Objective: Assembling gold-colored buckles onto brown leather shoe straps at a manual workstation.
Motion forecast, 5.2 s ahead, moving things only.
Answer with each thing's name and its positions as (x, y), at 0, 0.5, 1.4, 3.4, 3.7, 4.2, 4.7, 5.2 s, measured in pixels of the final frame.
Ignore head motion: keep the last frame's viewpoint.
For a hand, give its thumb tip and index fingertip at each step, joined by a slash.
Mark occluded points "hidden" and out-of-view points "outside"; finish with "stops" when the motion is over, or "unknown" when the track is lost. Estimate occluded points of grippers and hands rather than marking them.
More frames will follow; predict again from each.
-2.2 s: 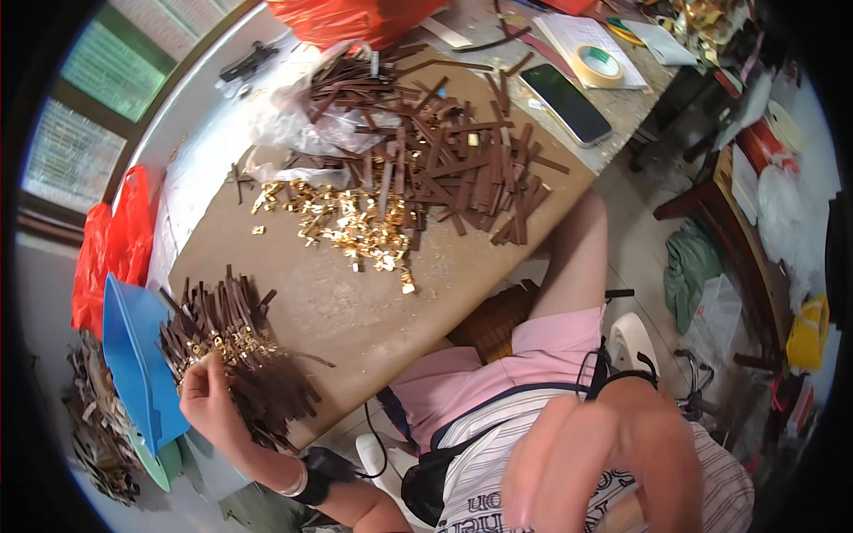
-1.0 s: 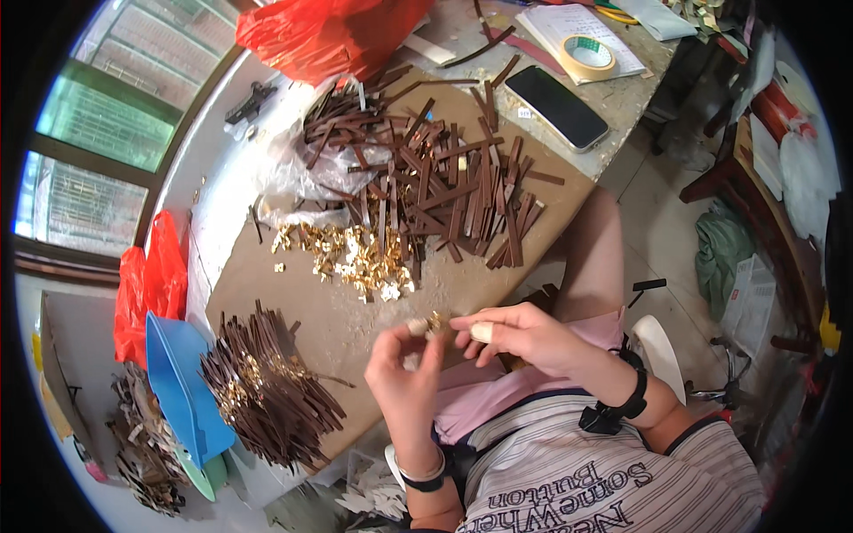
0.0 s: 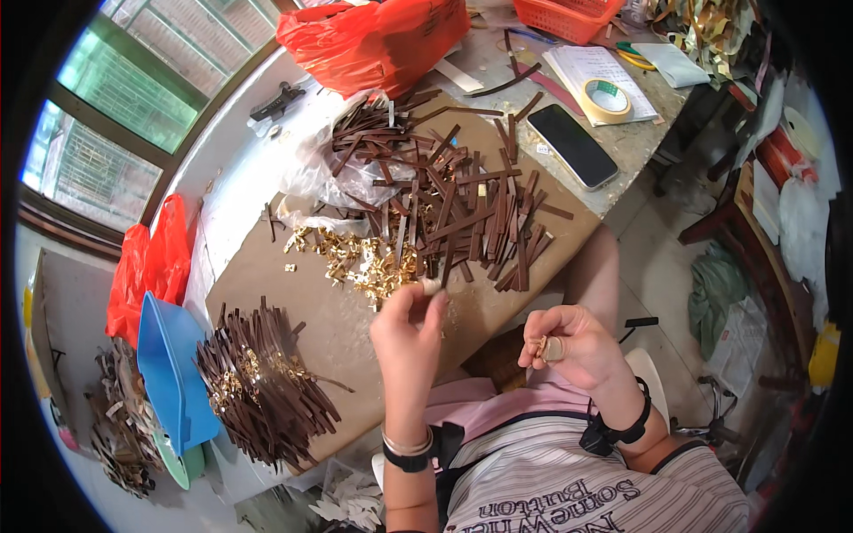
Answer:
gold buckle: (540, 349) (490, 384) (489, 396) (473, 381) (472, 379) (488, 360) (596, 317) (575, 324)
brown leather strap: hidden (442, 359) (468, 444) (488, 413) (483, 414) (503, 392) (583, 326) (567, 372)
left hand: (439, 296)/(433, 296) (471, 372)/(466, 364) (478, 404)/(473, 399) (469, 389)/(455, 384) (468, 385)/(454, 383) (479, 370)/(474, 363) (531, 280)/(518, 279) (486, 299)/(475, 296)
right hand: (547, 348)/(537, 333) (506, 376)/(498, 380) (502, 383)/(497, 380) (497, 395)/(491, 396) (487, 394)/(479, 401) (509, 375)/(499, 380) (591, 317)/(595, 309) (582, 316)/(571, 315)

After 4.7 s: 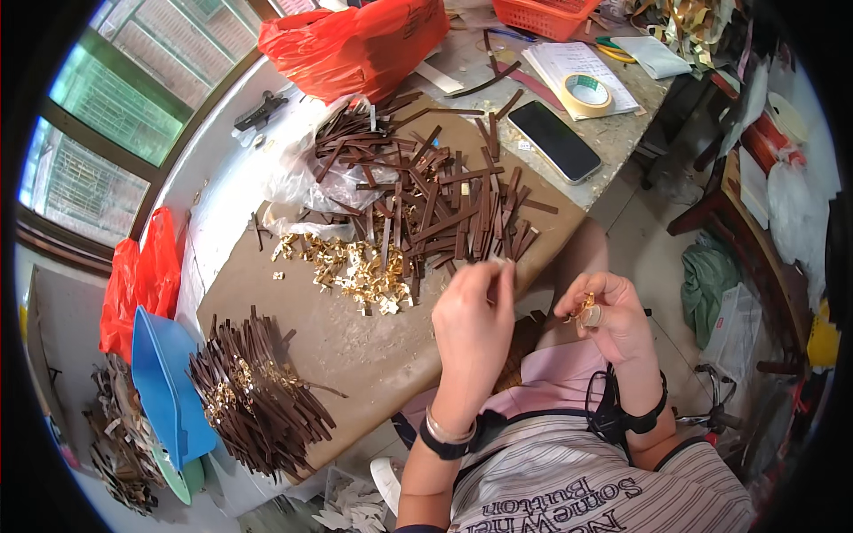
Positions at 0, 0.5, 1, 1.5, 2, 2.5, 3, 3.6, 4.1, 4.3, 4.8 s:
gold buckle: (584, 309) (563, 317) (484, 379) (477, 391) (478, 391) (476, 403) (477, 410) (460, 377) (454, 373) (447, 377) (453, 385)
brown leather strap: (570, 320) (558, 366) hidden hidden hidden hidden hidden (483, 433) (466, 419) (465, 405) (468, 407)
brown leather strap: hidden (480, 277) (438, 335) (421, 359) (424, 374) (451, 449) (469, 465) (427, 363) (441, 334) (432, 333) (421, 331)
left hand: (515, 276)/(502, 276) (471, 298)/(460, 296) (458, 366)/(450, 356) (448, 383)/(441, 372) (455, 389)/(448, 381) (480, 400)/(461, 402) (475, 404)/(452, 412) (459, 425)/(447, 417) (447, 382)/(445, 376) (443, 384)/(440, 383) (451, 393)/(440, 392)
right hand: (578, 310)/(582, 302) (569, 309)/(558, 309) (492, 378)/(489, 371) (485, 387)/(482, 384) (485, 384)/(482, 380) (494, 390)/(485, 388) (488, 393)/(481, 392) (476, 397)/(459, 394) (470, 399)/(454, 392) (471, 403)/(457, 399) (475, 411)/(466, 408)

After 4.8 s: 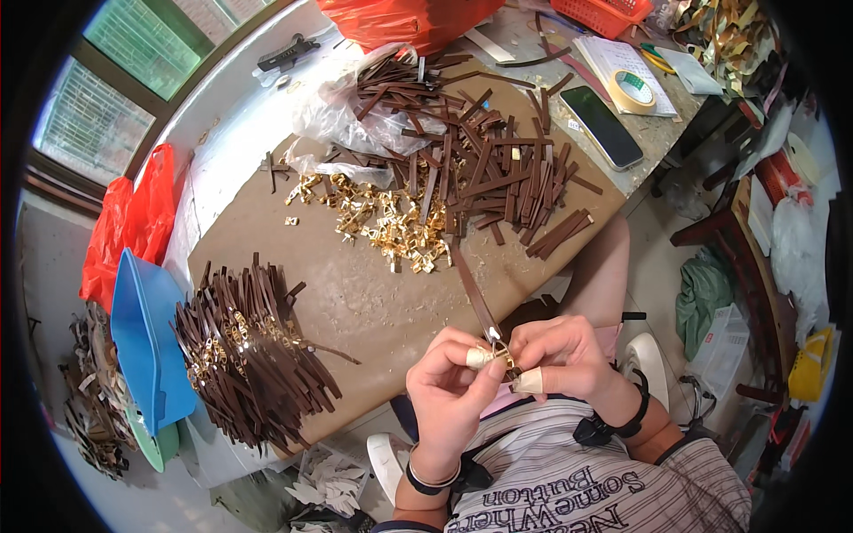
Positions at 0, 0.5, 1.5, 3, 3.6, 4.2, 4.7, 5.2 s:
gold buckle: hidden hidden (447, 252) (484, 362) (487, 368) (490, 369) (493, 382) (489, 388)
brown leather strap: hidden hidden hidden (423, 347) (422, 351) (423, 354) (515, 434) (441, 417)
left hand: (500, 362)/(488, 360) (492, 361)/(479, 361) (373, 236)/(367, 234) (460, 353)/(453, 344) (460, 359)/(455, 348) (464, 365)/(459, 352) (492, 388)/(482, 384) (479, 387)/(460, 385)
right hand: (523, 383)/(514, 379) (514, 372)/(503, 378) (465, 254)/(451, 250) (504, 351)/(492, 355) (505, 357)/(496, 359) (509, 353)/(498, 357) (506, 368)/(501, 367) (510, 376)/(505, 372)

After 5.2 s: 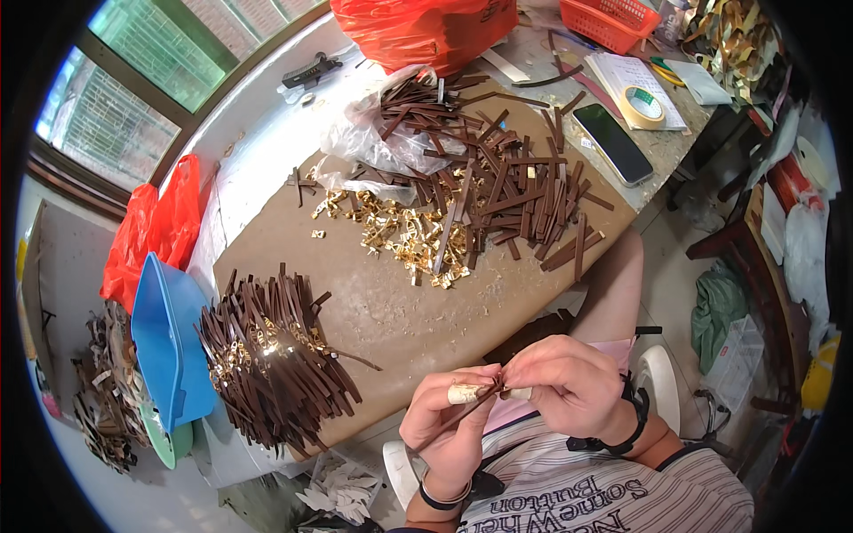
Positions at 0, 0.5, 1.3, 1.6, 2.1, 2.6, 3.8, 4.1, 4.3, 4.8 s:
gold buckle: (503, 390) (485, 392) (495, 384) (497, 389) (499, 379) (502, 365) (488, 373) (480, 364) (484, 355) (626, 306)
brown leather strap: (457, 417) (448, 355) (426, 381) (425, 383) (442, 388) (518, 446) (502, 395) (498, 407) (499, 382) (614, 318)
left hand: (493, 390)/(475, 387) (441, 354)/(434, 353) (471, 380)/(459, 366) (479, 388)/(461, 376) (486, 390)/(478, 377) (485, 393)/(487, 398) (490, 380)/(477, 382) (483, 377)/(469, 378) (485, 368)/(475, 369) (579, 296)/(576, 301)
right hand: (522, 380)/(517, 375) (519, 383)/(507, 377) (519, 370)/(513, 376) (519, 379)/(512, 379) (521, 369)/(511, 367) (521, 367)/(522, 365) (514, 392)/(503, 389) (503, 384)/(490, 392) (516, 380)/(503, 385) (632, 300)/(627, 300)

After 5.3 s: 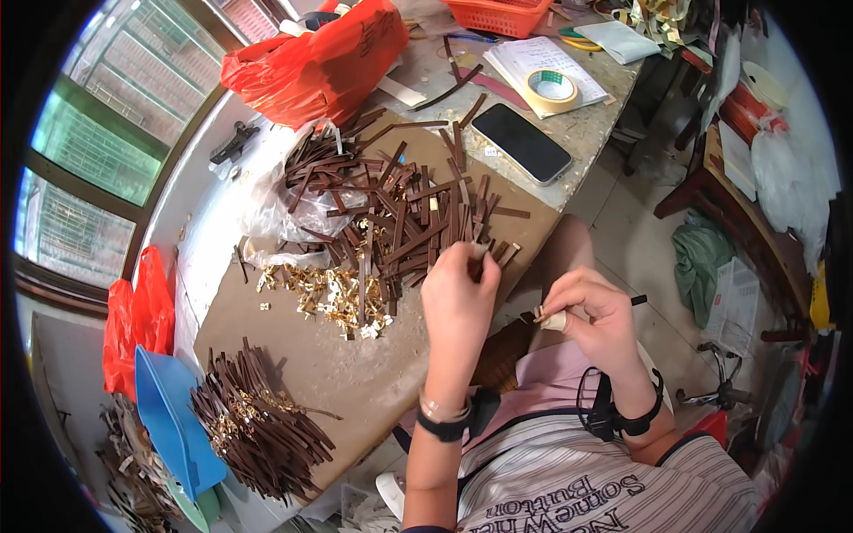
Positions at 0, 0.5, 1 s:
gold buckle: (538, 316) (491, 371) (477, 390)
brown leather strap: (484, 253) (480, 361) (474, 382)
left hand: (487, 259)/(476, 257) (473, 374)/(470, 357) (463, 391)/(460, 377)
right hand: (551, 318)/(555, 311) (515, 357)/(504, 358) (511, 376)/(490, 377)

